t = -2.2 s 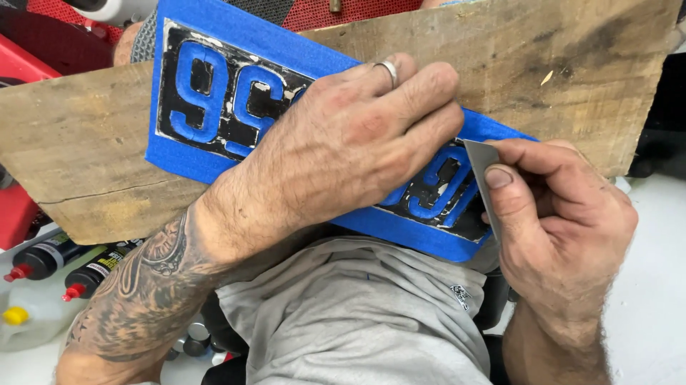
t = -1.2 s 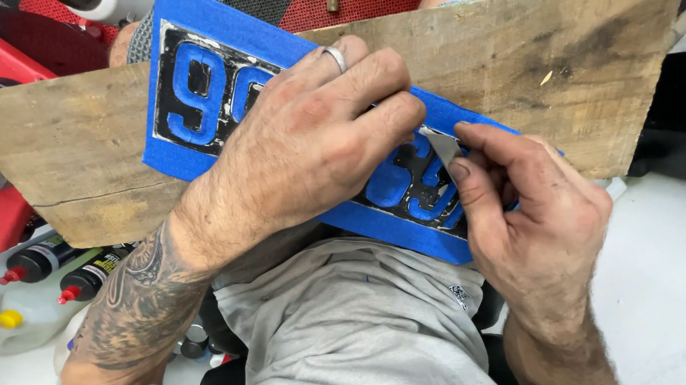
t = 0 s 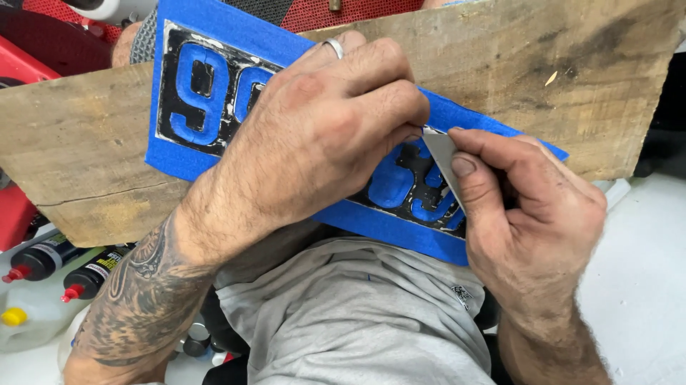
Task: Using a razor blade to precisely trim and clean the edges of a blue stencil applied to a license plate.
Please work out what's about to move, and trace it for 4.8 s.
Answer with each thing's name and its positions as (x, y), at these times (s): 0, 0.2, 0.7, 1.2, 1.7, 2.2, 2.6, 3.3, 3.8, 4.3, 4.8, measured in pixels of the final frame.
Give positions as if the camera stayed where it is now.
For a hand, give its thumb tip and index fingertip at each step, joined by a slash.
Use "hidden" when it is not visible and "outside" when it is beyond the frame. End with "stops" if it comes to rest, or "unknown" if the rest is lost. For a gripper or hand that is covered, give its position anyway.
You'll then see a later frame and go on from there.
black license plate masked with blue tape: (330, 133) (329, 131) (333, 137) (331, 154) (329, 154) (324, 148) (317, 147) (320, 142) stops
steel razor blade: (445, 158) (464, 159) (456, 158) (450, 156) (448, 156) (480, 143) (467, 137) (461, 136) (458, 136) stops
left hand: (425, 116)/(407, 115) (421, 114)/(408, 115) (402, 100)/(389, 130) (376, 139)/(369, 157) (359, 216)/(360, 223) (337, 198)/(355, 220) (322, 222)/(335, 231) (361, 173)/(362, 181) (357, 185)/(357, 193) (364, 173)/(362, 180) (379, 180)/(368, 191)
right hand: (464, 149)/(462, 136) (483, 148)/(485, 135) (477, 149)/(477, 136) (468, 149)/(470, 135) (465, 151)/(471, 139) (504, 133)/(516, 114) (487, 128)/(502, 108) (480, 125)/(492, 110) (479, 126)/(488, 113) (475, 128)/(484, 113) (476, 133)/(484, 116)

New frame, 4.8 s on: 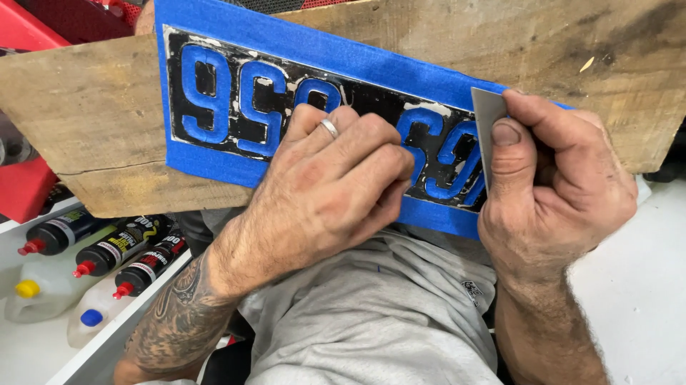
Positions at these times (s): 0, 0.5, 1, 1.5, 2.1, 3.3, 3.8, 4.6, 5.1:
black license plate masked with blue tape: (343, 119) (343, 120) (337, 115) (342, 119) (343, 123) (345, 171) (345, 171) (316, 143) (332, 127)
steel razor blade: (487, 122) (440, 183) (417, 157) (422, 166) (462, 166) hidden hidden (434, 210) (406, 188)
left hand: (406, 159)/(394, 170) (362, 190)/(348, 199) (369, 182)/(391, 167) (375, 187)/(397, 170) (410, 191)/(403, 161) outside outside (289, 229)/(294, 225) (305, 194)/(328, 186)
right hand: (509, 116)/(519, 99) (460, 174)/(462, 167) (441, 141)/(429, 145) (446, 143)/(429, 156) (480, 151)/(483, 153) unknown

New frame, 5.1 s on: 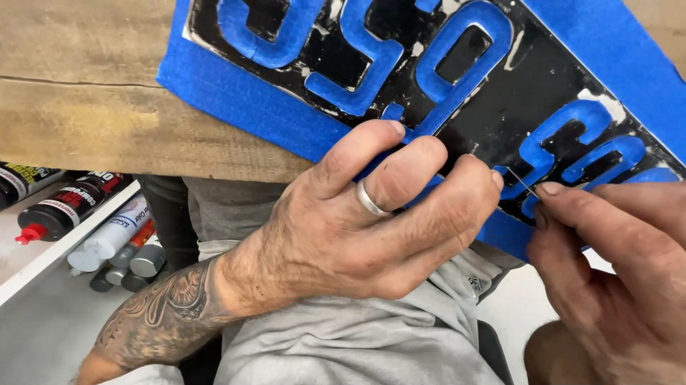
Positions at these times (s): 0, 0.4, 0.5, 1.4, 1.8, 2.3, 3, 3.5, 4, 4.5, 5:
black license plate masked with blue tape: (466, 80) (467, 83) (470, 84) (473, 89) (470, 90) (463, 91) (472, 88) stops
steel razor blade: (527, 187) (517, 188) (514, 188) (520, 185) (522, 189) (525, 199) (527, 209) (532, 203) (536, 204) (541, 203) (535, 201)
left hand: (474, 197)/(485, 181) (496, 189)/(500, 171) (499, 188)/(502, 172) (497, 198)/(506, 178) (501, 195)/(508, 178) (502, 188)/(507, 179) (505, 197)/(520, 184) (508, 193)/(528, 180) (499, 193)/(529, 183) (500, 194)/(522, 187) (505, 191)/(523, 182)
right hand: (541, 214)/(554, 188) (531, 209)/(543, 190) (530, 212)/(542, 192) (551, 208)/(541, 188) (540, 214)/(544, 189) (528, 207)/(541, 199) (526, 216)/(538, 217) (533, 212)/(548, 213) (540, 218)/(541, 209) (546, 209)/(559, 202) (545, 205)/(553, 201)

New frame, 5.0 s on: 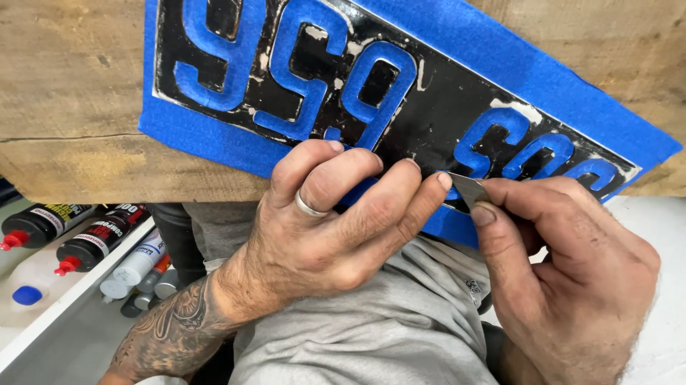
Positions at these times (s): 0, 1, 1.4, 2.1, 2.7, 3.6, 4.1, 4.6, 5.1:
steel razor blade: (471, 192) (499, 196) (500, 197) (458, 189) (451, 178) (454, 184) (454, 192) (455, 195) (589, 173)
left hand: (422, 185)/(438, 176) (427, 194)/(453, 184) (414, 180)/(431, 177) (411, 184)/(430, 175) (407, 182)/(427, 175) (408, 178)/(429, 174) (418, 189)/(431, 174) (415, 188)/(428, 176) (415, 182)/(432, 182)
right hand: (480, 195)/(486, 191) (519, 203)/(522, 187) (511, 205)/(528, 193) (478, 204)/(476, 187) (478, 174)/(468, 171) (469, 207)/(471, 182) (466, 199)/(464, 193) (467, 202)/(465, 196) (576, 192)/(600, 169)

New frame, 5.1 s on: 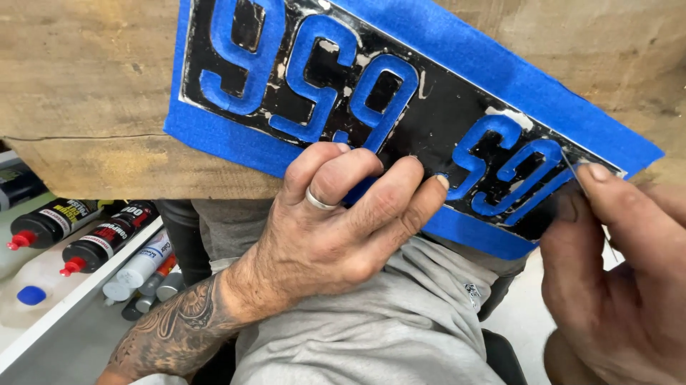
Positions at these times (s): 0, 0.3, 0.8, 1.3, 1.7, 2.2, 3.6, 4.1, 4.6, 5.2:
black license plate masked with blue tape: (405, 107) (408, 103) (416, 98) (411, 96) (413, 101) (414, 100) (411, 100) stops
steel razor blade: (576, 174) (522, 196) (477, 195) (458, 181) (455, 182) (458, 184) (474, 190) stops
left hand: (417, 180)/(433, 181) (432, 181)/(454, 164) (436, 186)/(450, 181) (425, 172)/(440, 170) (427, 173)/(441, 175) (432, 180)/(447, 178) (427, 189)/(448, 172) (422, 185)/(457, 161) (425, 189)/(445, 176) (428, 189)/(451, 171)
right hand: (565, 192)/(585, 170) (522, 193)/(536, 190) (485, 196)/(494, 193) (473, 194)/(475, 184) (474, 188)/(473, 185) (479, 191)/(475, 184) (477, 203)/(497, 191) (482, 207)/(504, 184) (484, 198)/(499, 186) (486, 196)/(496, 188)

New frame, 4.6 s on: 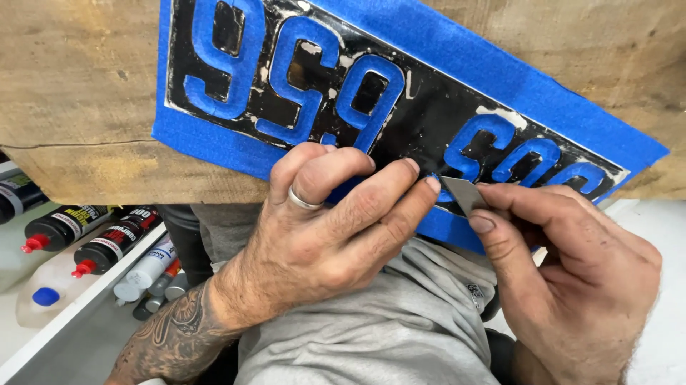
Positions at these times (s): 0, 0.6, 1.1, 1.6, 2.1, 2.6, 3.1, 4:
black license plate masked with blue tape: (394, 107) (396, 109) (396, 107) (405, 108) (391, 114) (388, 107) (416, 112) (417, 120)
steel razor blade: (463, 196) (464, 198) (520, 192) (514, 192) (498, 213) (496, 211) (503, 180) (490, 174)
left hand: (407, 199)/(429, 186) (412, 199)/(436, 180) (433, 172)/(434, 160) (459, 170)/(465, 175) (410, 292)/(388, 295) (396, 193)/(394, 200) (448, 172)/(461, 149) (452, 173)/(466, 152)
right hand: (475, 206)/(490, 193) (477, 204)/(487, 196) (533, 198)/(558, 188) (530, 196)/(554, 186) (508, 221)/(533, 215) (493, 220)/(530, 220) (499, 201)/(533, 179) (504, 184)/(502, 178)

